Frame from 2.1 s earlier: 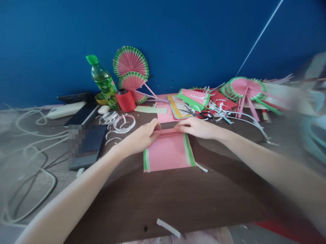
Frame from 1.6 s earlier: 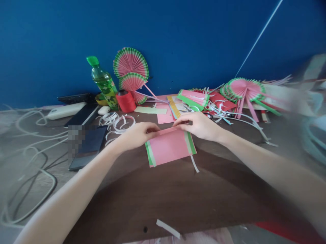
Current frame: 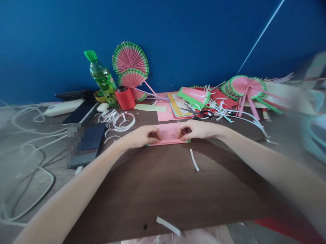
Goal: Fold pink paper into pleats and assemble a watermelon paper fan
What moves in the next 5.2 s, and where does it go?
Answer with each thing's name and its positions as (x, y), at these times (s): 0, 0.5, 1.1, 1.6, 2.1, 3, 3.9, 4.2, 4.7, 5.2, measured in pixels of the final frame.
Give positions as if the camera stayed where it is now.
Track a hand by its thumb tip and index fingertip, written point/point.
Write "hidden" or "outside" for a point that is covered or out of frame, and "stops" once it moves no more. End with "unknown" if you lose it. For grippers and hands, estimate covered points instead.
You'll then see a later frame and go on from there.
pink paper sheet with green edges: (169, 134) (169, 134) (168, 135) (168, 134) (169, 135) (168, 133) (169, 143) stops
left hand: (160, 142)/(159, 142) (159, 143)/(159, 143) (158, 142)/(163, 143) (154, 140)/(163, 145) (152, 144)/(161, 145) (151, 140)/(155, 140) (152, 133)/(155, 133) (151, 134)/(153, 134) (148, 135)/(152, 136) (153, 136)/(155, 139)
right hand: (181, 141)/(179, 141) (179, 142)/(178, 140) (182, 141)/(170, 143) (183, 141)/(171, 144) (182, 141)/(170, 144) (179, 134)/(172, 138) (180, 130)/(176, 130) (181, 131)/(177, 132) (186, 130)/(181, 134) (183, 134)/(178, 136)

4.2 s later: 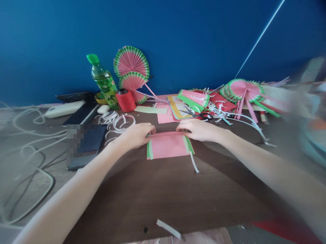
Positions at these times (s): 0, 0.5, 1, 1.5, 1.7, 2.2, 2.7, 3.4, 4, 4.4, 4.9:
pink paper sheet with green edges: (170, 145) (169, 146) (169, 146) (171, 147) (170, 148) (171, 147) (170, 145) (167, 130) (169, 135) stops
left hand: (151, 136)/(153, 136) (148, 137)/(152, 138) (154, 138)/(155, 141) (151, 145)/(160, 139) (157, 144)/(160, 140) (159, 143)/(161, 138) (157, 135)/(160, 135) (159, 126)/(158, 128) (160, 136)/(161, 137) (161, 138)/(160, 140) (161, 140)/(159, 140)
right hand: (181, 133)/(177, 134) (186, 132)/(181, 136) (183, 136)/(179, 138) (186, 141)/(177, 139) (183, 143)/(171, 136) (181, 138)/(174, 135) (177, 133)/(171, 132) (181, 122)/(174, 125) (179, 134)/(175, 135) (178, 137)/(177, 138) (178, 139)/(175, 138)

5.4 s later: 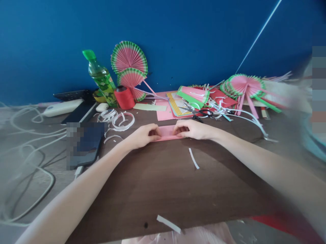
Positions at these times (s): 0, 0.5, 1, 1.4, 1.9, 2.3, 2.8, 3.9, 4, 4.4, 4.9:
pink paper sheet with green edges: (167, 133) (167, 133) (166, 133) (165, 133) (165, 133) (166, 133) (166, 129) (168, 140) stops
left hand: (160, 138)/(159, 138) (159, 138)/(162, 138) (153, 137)/(162, 139) (154, 140)/(161, 138) (152, 139)/(153, 135) (155, 144)/(154, 138) (153, 128)/(152, 130) (149, 136)/(152, 135) (149, 136)/(151, 135) (148, 136)/(151, 136) (150, 137)/(153, 138)
right hand: (178, 136)/(172, 136) (178, 135)/(167, 140) (179, 136)/(167, 140) (177, 136)/(167, 139) (184, 136)/(173, 140) (184, 134)/(177, 137) (181, 127)/(179, 128) (181, 130)/(179, 133) (182, 130)/(179, 132) (184, 131)/(180, 133) (183, 131)/(180, 135)

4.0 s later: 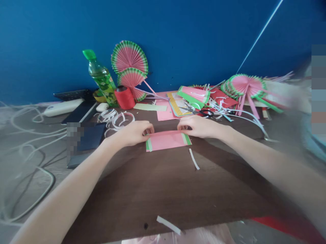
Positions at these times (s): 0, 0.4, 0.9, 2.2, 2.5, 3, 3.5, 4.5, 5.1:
pink paper sheet with green edges: (168, 140) (168, 141) (168, 141) (169, 142) (168, 143) (166, 132) (168, 131) (166, 135) (166, 135)
left hand: (149, 136)/(151, 136) (148, 136)/(151, 136) (150, 137)/(153, 139) (159, 140)/(161, 140) (161, 138)/(161, 136) (159, 130)/(161, 123) (160, 136)/(155, 138) (155, 137)/(156, 137) (154, 138)/(157, 137)
right hand: (182, 130)/(180, 133) (184, 131)/(180, 133) (184, 132)/(181, 136) (180, 137)/(176, 138) (176, 136)/(174, 138) (174, 125)/(172, 127) (175, 133)/(176, 135) stops

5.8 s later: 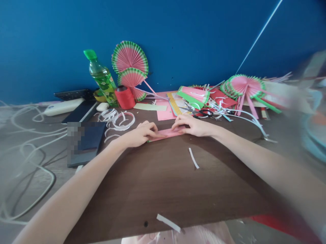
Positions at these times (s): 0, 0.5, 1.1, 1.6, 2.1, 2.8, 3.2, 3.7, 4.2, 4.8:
left hand: (147, 136)/(166, 139) (147, 135)/(165, 139) (158, 139)/(161, 135) (152, 126)/(158, 125) (153, 136)/(155, 132) (149, 133)/(153, 133) (148, 133)/(152, 133) (151, 134)/(154, 135) (150, 140)/(154, 141) (158, 139)/(160, 139)
right hand: (179, 131)/(172, 132) (182, 131)/(169, 137) (180, 130)/(168, 134) (176, 126)/(173, 127) (179, 129)/(176, 130) (182, 129)/(179, 131) (185, 129)/(180, 131) (185, 131)/(181, 134) (188, 133)/(182, 136) (183, 134)/(174, 133)

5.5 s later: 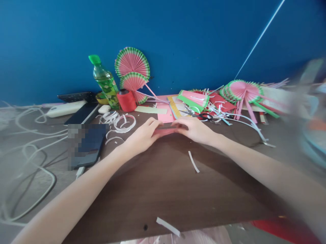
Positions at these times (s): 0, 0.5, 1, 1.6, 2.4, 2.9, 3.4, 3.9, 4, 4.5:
left hand: (160, 133)/(162, 130) (156, 136)/(154, 137) (154, 135)/(155, 138) (157, 137)/(160, 139) (156, 136)/(156, 138) (156, 137)/(156, 139) (156, 138)/(155, 139) (155, 139)/(158, 138) (155, 138)/(163, 135) (155, 137)/(168, 136)
right hand: (174, 130)/(172, 128) (175, 133)/(178, 134) (178, 132)/(177, 135) (178, 134)/(175, 137) (178, 134)/(177, 134) (178, 134)/(178, 134) (178, 134)/(178, 135) (179, 134)/(179, 134) (178, 134)/(181, 133) (180, 131)/(182, 133)

